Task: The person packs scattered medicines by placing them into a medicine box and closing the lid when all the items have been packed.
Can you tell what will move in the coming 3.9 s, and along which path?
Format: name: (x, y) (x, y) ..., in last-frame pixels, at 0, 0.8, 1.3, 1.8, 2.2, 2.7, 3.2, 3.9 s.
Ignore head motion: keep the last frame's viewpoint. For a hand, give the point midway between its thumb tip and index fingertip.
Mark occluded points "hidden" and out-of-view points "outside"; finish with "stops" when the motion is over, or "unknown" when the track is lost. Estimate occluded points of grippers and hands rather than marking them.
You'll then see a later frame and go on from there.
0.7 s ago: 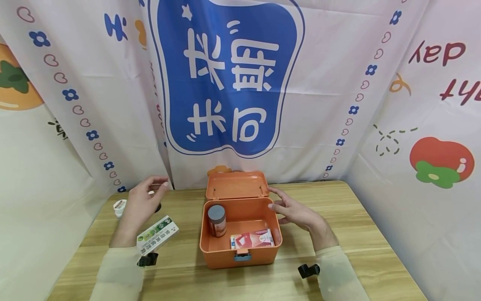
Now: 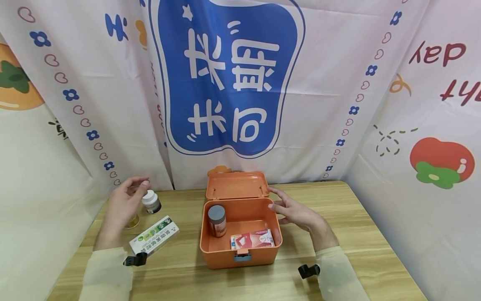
white-capped pill bottle with yellow label: (132, 221) (132, 221) (132, 221) (132, 221) (132, 221) (128, 215) (129, 212) (134, 205)
left hand: (143, 179) (120, 182) (110, 186) (111, 191) (115, 194) (120, 203) (117, 201) (120, 193)

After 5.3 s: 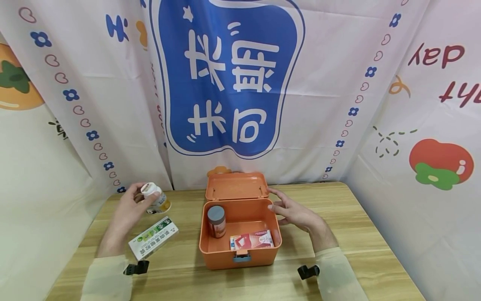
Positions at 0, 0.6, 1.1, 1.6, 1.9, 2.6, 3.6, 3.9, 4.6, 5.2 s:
white-capped pill bottle with yellow label: (156, 198) (171, 197) (181, 195) (189, 193) (193, 191) (202, 189) (226, 198) (231, 203) (235, 210) (237, 218)
left hand: (147, 189) (164, 188) (175, 186) (184, 186) (187, 183) (197, 181) (222, 190) (226, 195) (233, 210) (235, 217)

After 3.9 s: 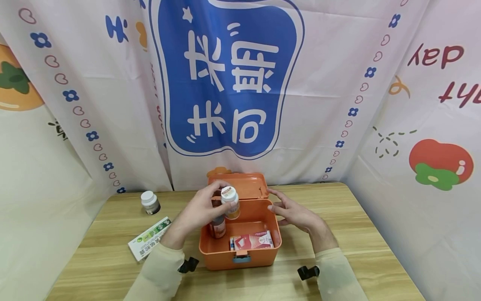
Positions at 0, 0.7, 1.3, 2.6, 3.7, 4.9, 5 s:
white-capped pill bottle with yellow label: (231, 203) (235, 211) (237, 218) (233, 222) stops
left hand: (226, 196) (233, 210) (235, 217) (229, 217) (206, 199) (175, 190) (172, 189)

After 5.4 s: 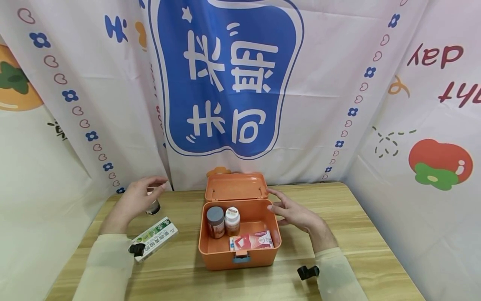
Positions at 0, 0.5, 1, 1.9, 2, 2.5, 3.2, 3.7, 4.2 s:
white-capped pill bottle with dark label: (153, 207) (153, 207) (153, 207) (150, 203) (150, 203) (151, 203) (157, 199) (164, 194) (172, 190)
left hand: (161, 183) (148, 179) (141, 180) (144, 192) (144, 193) (143, 194) (150, 190) (157, 187) (166, 183)

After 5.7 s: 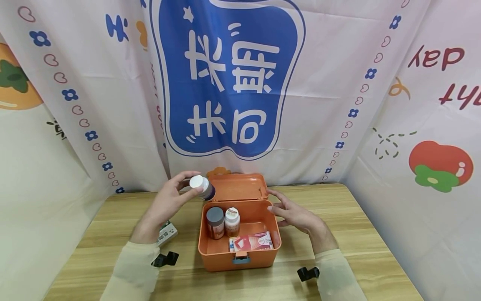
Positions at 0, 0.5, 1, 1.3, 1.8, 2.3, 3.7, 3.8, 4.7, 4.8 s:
white-capped pill bottle with dark label: (203, 188) (215, 191) (227, 195) (233, 199) (242, 205) (247, 212) (249, 224) stops
left hand: (197, 181) (209, 184) (220, 189) (227, 193) (236, 200) (243, 208) (246, 221) stops

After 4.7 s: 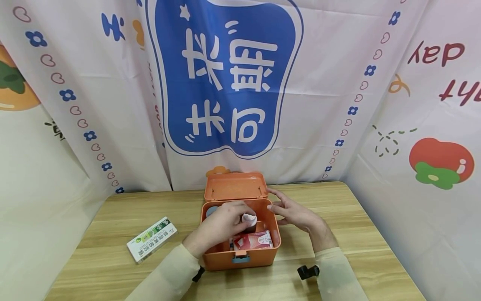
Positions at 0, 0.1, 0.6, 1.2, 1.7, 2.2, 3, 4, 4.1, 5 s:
left hand: (246, 220) (245, 218) (232, 208) (212, 202) (199, 200) (188, 202) (174, 210) (164, 220) (163, 220) (161, 230)

